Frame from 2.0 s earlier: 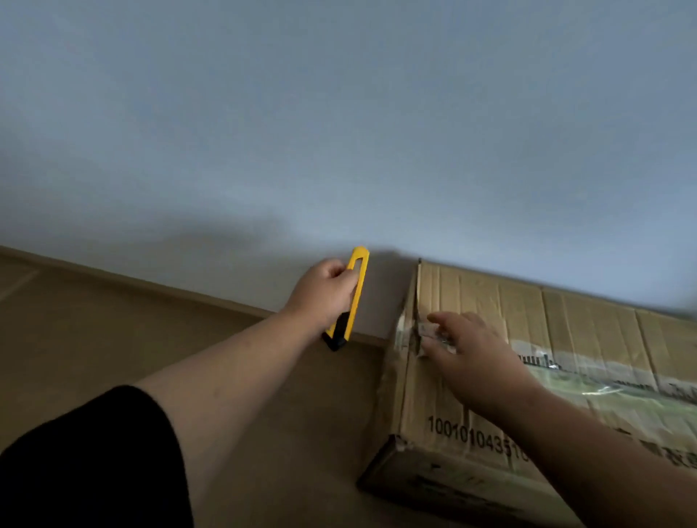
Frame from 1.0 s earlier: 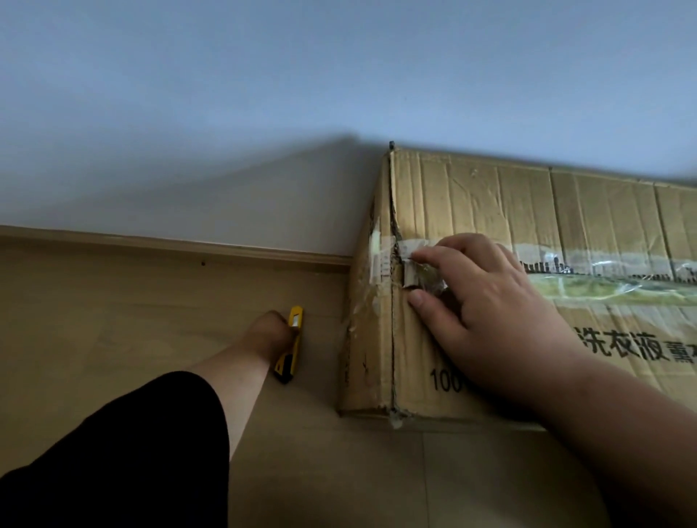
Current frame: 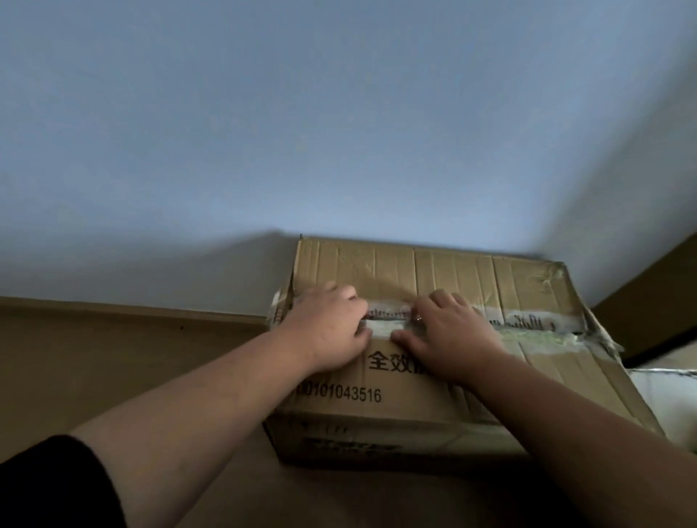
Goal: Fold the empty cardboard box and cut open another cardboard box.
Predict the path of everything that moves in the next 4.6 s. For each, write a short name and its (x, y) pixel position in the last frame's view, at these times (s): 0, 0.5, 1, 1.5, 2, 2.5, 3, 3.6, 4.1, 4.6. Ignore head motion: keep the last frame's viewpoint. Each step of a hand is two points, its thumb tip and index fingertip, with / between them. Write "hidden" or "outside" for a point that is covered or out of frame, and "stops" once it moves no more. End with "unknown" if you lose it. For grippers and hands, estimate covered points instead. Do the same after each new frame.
large printed cardboard box: (446, 343) (423, 351) (423, 349) (429, 348) (430, 355) (427, 359) (432, 367) (432, 367) (435, 378) (420, 418)
left hand: (374, 322)/(365, 318) (414, 334)/(382, 314) (429, 313)/(388, 310) (449, 310)/(399, 312) (447, 313)/(401, 307) (426, 320)/(379, 323) (424, 332)/(377, 334) (442, 325)/(390, 321) (449, 380)/(425, 373) (416, 496)/(412, 430)
right hand: (390, 329)/(408, 308) (416, 339)/(442, 318) (436, 324)/(458, 319) (466, 325)/(480, 307) (448, 318)/(420, 305) (502, 316)/(508, 339) (546, 349)/(531, 351) (573, 376)/(586, 366) (569, 424)/(573, 437) outside/(467, 474)

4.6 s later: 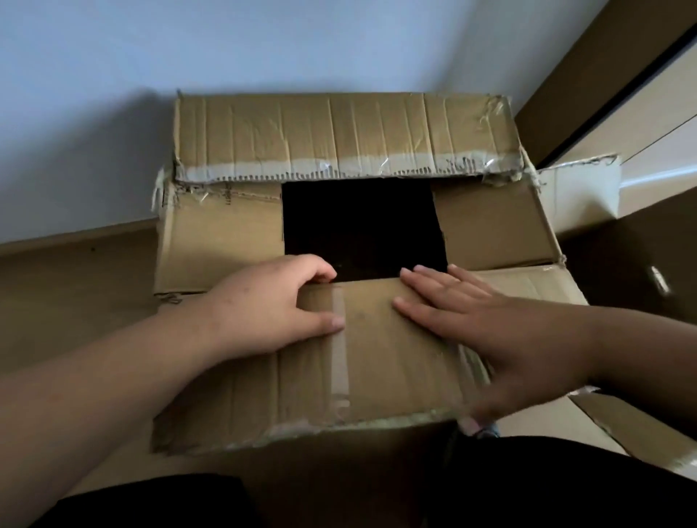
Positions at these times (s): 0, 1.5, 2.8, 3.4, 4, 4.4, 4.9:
large printed cardboard box: (359, 261) (332, 266) (323, 225) (330, 221) (351, 220) (345, 225) (289, 249)
left hand: (350, 320)/(344, 271) (258, 235)/(259, 225) (258, 201)/(234, 115) (218, 149)/(192, 69) (279, 145)/(263, 67) (332, 145)/(325, 67) (317, 150)/(297, 65)
right hand: (457, 422)/(393, 291) (392, 222)/(385, 196) (387, 200)/(398, 115) (429, 135)/(421, 49) (508, 155)/(525, 127) (478, 189)/(482, 144) (446, 201)/(441, 161)

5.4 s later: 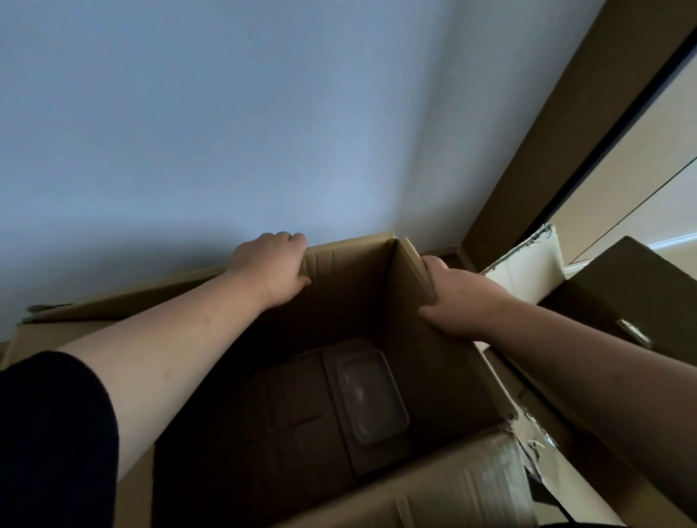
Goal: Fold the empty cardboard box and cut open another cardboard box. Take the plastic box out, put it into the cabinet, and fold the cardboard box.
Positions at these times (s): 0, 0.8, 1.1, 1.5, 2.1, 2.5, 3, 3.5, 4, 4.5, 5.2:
large printed cardboard box: (289, 381) (278, 414) (278, 414) (278, 414) (278, 414) (278, 414) (278, 414) (278, 414) (278, 414) (278, 414) hidden
clear plastic box: (372, 397) (372, 397) (368, 406) (357, 414) (364, 382) (385, 313) hidden hidden hidden hidden hidden
left hand: (312, 274)/(295, 251) (323, 371)/(316, 372) (337, 391)/(331, 388) (325, 395)/(321, 400) (319, 346)/(310, 352) unknown
right hand: (422, 305)/(421, 259) (355, 350)/(356, 344) (349, 354)/(352, 354) (348, 364)/(353, 363) (418, 321)/(418, 332) unknown

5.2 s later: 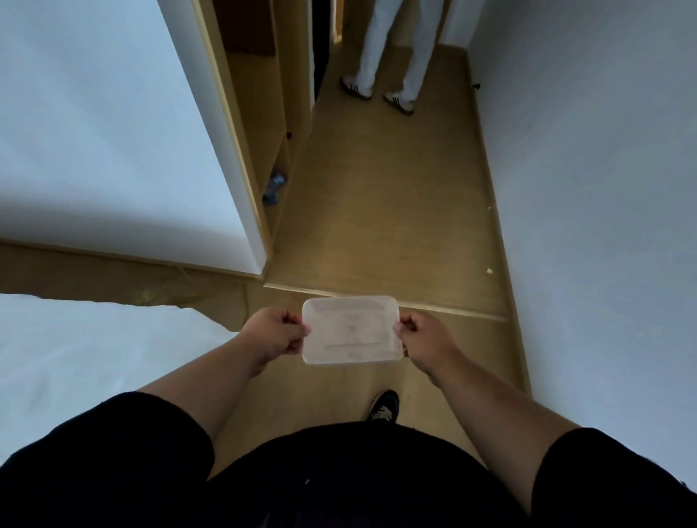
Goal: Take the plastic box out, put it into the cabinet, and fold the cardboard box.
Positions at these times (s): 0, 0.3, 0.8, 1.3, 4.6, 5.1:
clear plastic box: (352, 330) (379, 264) (351, 188) (330, 130) hidden (179, 141)
left hand: (308, 331)/(303, 330) (340, 271)/(335, 272) (321, 191)/(317, 195) (301, 133)/(302, 134) unknown
right hand: (395, 326)/(391, 329) (415, 254)/(414, 259) (380, 178)/(378, 182) (354, 122)/(352, 127) unknown

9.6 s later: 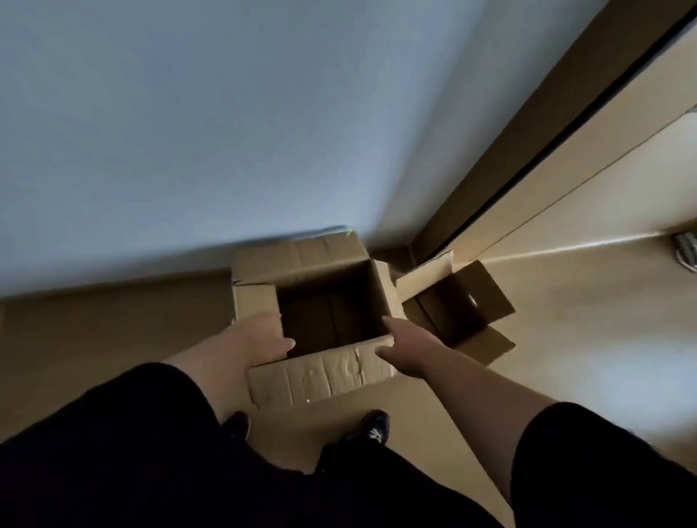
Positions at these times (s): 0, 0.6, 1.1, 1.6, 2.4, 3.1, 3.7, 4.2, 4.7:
large printed cardboard box: (318, 318) (318, 318) (318, 318) (321, 311) (320, 315) (318, 320) (317, 318) (306, 306) (306, 312)
left hand: (292, 340)/(277, 315) (294, 398)/(279, 372) (302, 369)/(292, 348) (295, 360)/(292, 356) (296, 351)/(289, 352) (251, 347)/(231, 343) (239, 332)/(230, 328) (230, 330)/(225, 334) (234, 337)/(230, 338)
right hand: (375, 348)/(383, 317) (371, 401)/(373, 371) (327, 357)/(328, 334) (324, 357)/(333, 345) (322, 362)/(331, 351) (315, 364)/(316, 351) (386, 324)/(390, 322) (383, 322)/(388, 324) (377, 335)/(385, 332)

